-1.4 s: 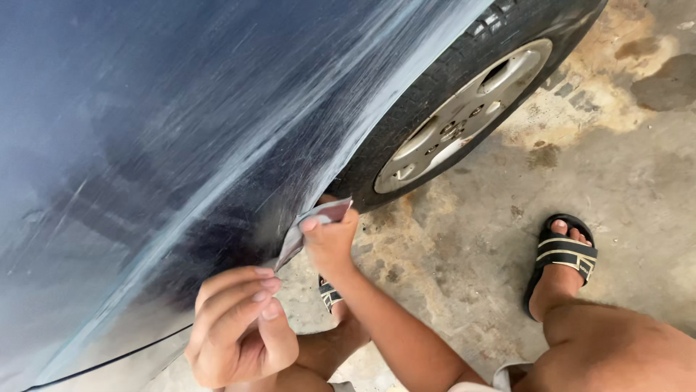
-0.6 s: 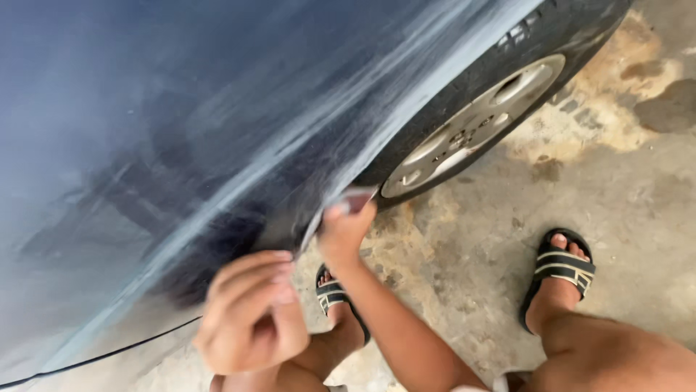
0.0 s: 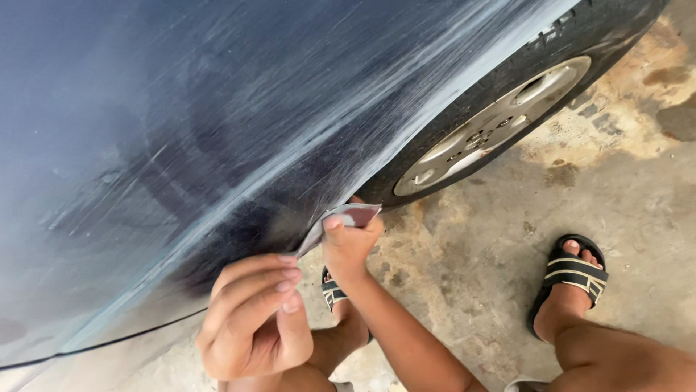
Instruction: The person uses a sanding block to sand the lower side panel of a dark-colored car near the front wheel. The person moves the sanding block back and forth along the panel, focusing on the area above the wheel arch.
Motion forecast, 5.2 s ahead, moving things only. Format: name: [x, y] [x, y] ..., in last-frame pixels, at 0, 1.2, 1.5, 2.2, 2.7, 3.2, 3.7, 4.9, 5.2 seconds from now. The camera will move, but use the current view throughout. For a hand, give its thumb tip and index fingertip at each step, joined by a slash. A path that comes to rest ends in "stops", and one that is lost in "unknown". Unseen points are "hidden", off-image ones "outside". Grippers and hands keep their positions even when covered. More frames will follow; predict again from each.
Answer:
folded maroon sandpaper: [341, 217] [360, 207] [361, 178] [340, 228] [343, 218] [354, 213] [368, 189] [344, 198] [365, 167]
left hand: [287, 296]/[291, 286] [314, 288]/[316, 280] [301, 288]/[303, 275] [314, 269]/[315, 254] [298, 267]/[298, 252] [293, 280]/[298, 266] [274, 275]/[282, 268] [323, 294]/[321, 272] [353, 300]/[345, 267]
right hand: [332, 222]/[341, 234] [404, 206]/[382, 190] [347, 177]/[379, 194] [319, 222]/[340, 236] [321, 233]/[336, 232] [341, 218]/[355, 206] [364, 192]/[385, 186] [338, 191]/[349, 208] [356, 155]/[378, 174]

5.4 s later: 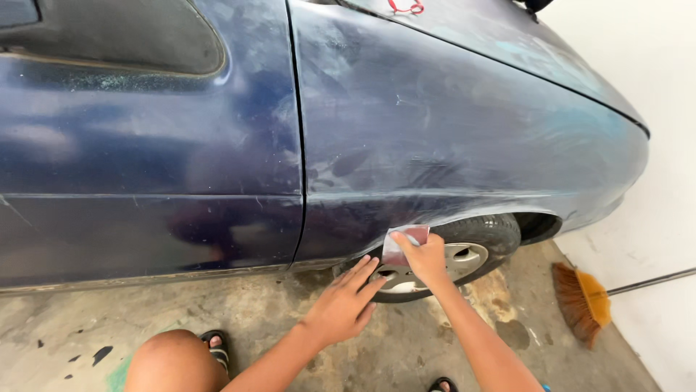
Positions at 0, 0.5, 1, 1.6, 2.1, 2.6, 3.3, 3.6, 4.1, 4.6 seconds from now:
folded maroon sandpaper: [405, 244] [404, 246] [394, 261] [394, 277] [410, 258] [392, 256] [391, 254] [386, 258] [386, 254] [405, 245]
left hand: [374, 303]/[386, 278] [392, 281]/[387, 234] [378, 269]/[378, 257] [377, 278]/[380, 265] [357, 290]/[357, 275] [351, 271]/[352, 264] [371, 261]/[367, 260] [376, 251]/[374, 252] [380, 247]/[376, 249] [367, 252]/[365, 252]
right hand: [394, 233]/[418, 252] [402, 247]/[399, 241] [428, 239]/[448, 223] [397, 282]/[397, 272] [403, 249]/[428, 252] [388, 250]/[405, 258] [392, 250]/[400, 262] [380, 250]/[392, 261] [372, 255]/[390, 262] [394, 246]/[399, 244]

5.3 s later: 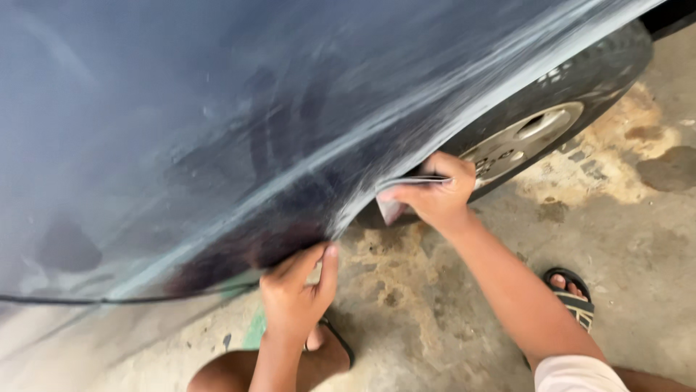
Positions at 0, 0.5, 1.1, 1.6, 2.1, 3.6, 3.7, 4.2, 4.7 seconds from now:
folded maroon sandpaper: [402, 191] [401, 187] [375, 211] [367, 226] [367, 225] [350, 245] [354, 243] [357, 229] [344, 238]
left hand: [330, 249]/[329, 248] [330, 242]/[329, 246] [327, 244]/[328, 256] [327, 250]/[331, 251] [324, 257]/[331, 250] [297, 313]/[313, 274] [287, 318]/[312, 272] [320, 276]/[316, 272] [320, 265]/[316, 290]
right hand: [389, 201]/[432, 188] [385, 180]/[422, 183] [359, 226]/[360, 204] [344, 237]/[349, 197] [345, 233]/[353, 214] [329, 248]/[342, 236] [338, 243]/[348, 240] [352, 228]/[369, 229] [336, 236]/[364, 245]

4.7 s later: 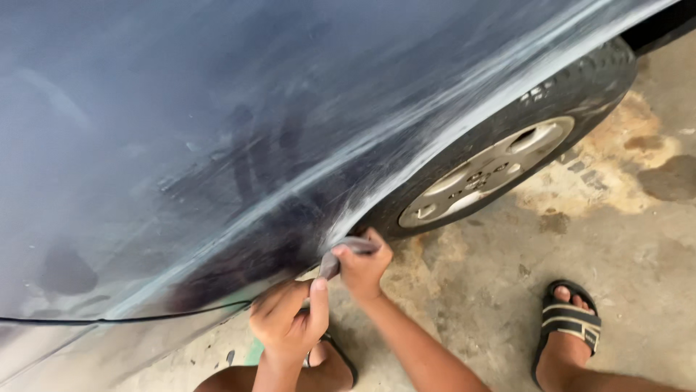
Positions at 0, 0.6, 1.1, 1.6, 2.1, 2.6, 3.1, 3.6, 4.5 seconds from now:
folded maroon sandpaper: [343, 250] [349, 233] [324, 261] [325, 251] [372, 216] [344, 229] [377, 247] [349, 296] [362, 276]
left hand: [315, 280]/[312, 305] [301, 284]/[303, 303] [307, 288]/[304, 315] [312, 296]/[312, 318] [294, 297]/[306, 323] [318, 296]/[323, 302] [341, 301]/[333, 276] [325, 309]/[324, 303] [322, 299]/[340, 288]
right hand: [334, 249]/[363, 257] [340, 243]/[362, 224] [304, 258]/[348, 264] [317, 245]/[349, 253] [385, 215]/[384, 228] [330, 231]/[373, 228] [385, 231]/[398, 242] [370, 284]/[376, 280] [359, 260]/[378, 251]

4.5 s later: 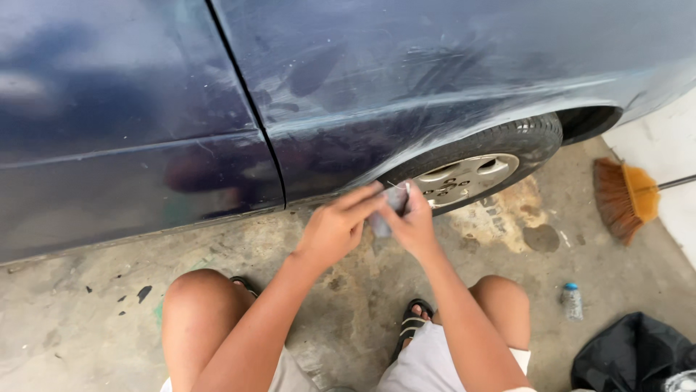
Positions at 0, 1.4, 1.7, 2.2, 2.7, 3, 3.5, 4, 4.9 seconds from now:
folded maroon sandpaper: [388, 207] [409, 175] [406, 175] [381, 191] [335, 188] [320, 175] [327, 144] [277, 161] [403, 118]
left hand: [359, 211]/[386, 201] [346, 208]/[352, 202] [349, 210]/[352, 204] [361, 217]/[356, 187] [336, 218]/[351, 183] [322, 204]/[356, 175] [325, 170]/[365, 138] [264, 181]/[314, 153] [393, 138]/[442, 110]
right hand: [380, 200]/[394, 199] [391, 172]/[417, 173] [387, 172]/[418, 174] [398, 179]/[395, 193] [359, 198]/[367, 207] [356, 193]/[347, 195] [389, 191]/[374, 191] [414, 178]/[395, 185] [413, 174]/[388, 186]

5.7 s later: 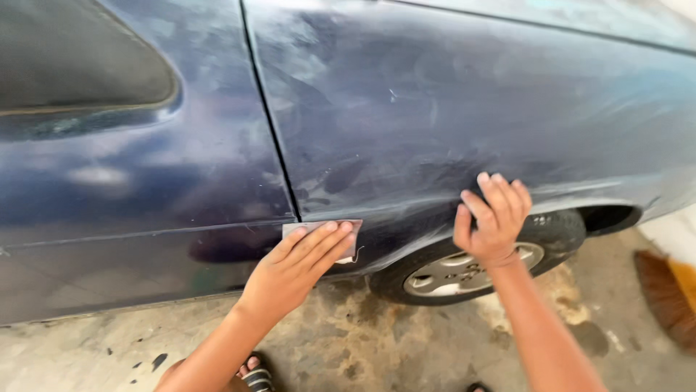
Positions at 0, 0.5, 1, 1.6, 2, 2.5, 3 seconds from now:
folded maroon sandpaper: [321, 242] [351, 241] [341, 244] [316, 239] [360, 231] [383, 230] [408, 228]
left hand: [312, 259]/[353, 234] [325, 260]/[387, 239] [319, 260]/[378, 240] [325, 256]/[349, 233] [348, 242]/[398, 227] [364, 242]/[415, 224] [403, 242]/[434, 221]
right hand: [459, 208]/[463, 194] [518, 176]/[518, 165] [514, 174]/[521, 165] [512, 182]/[522, 168] [507, 176]/[519, 163] stops

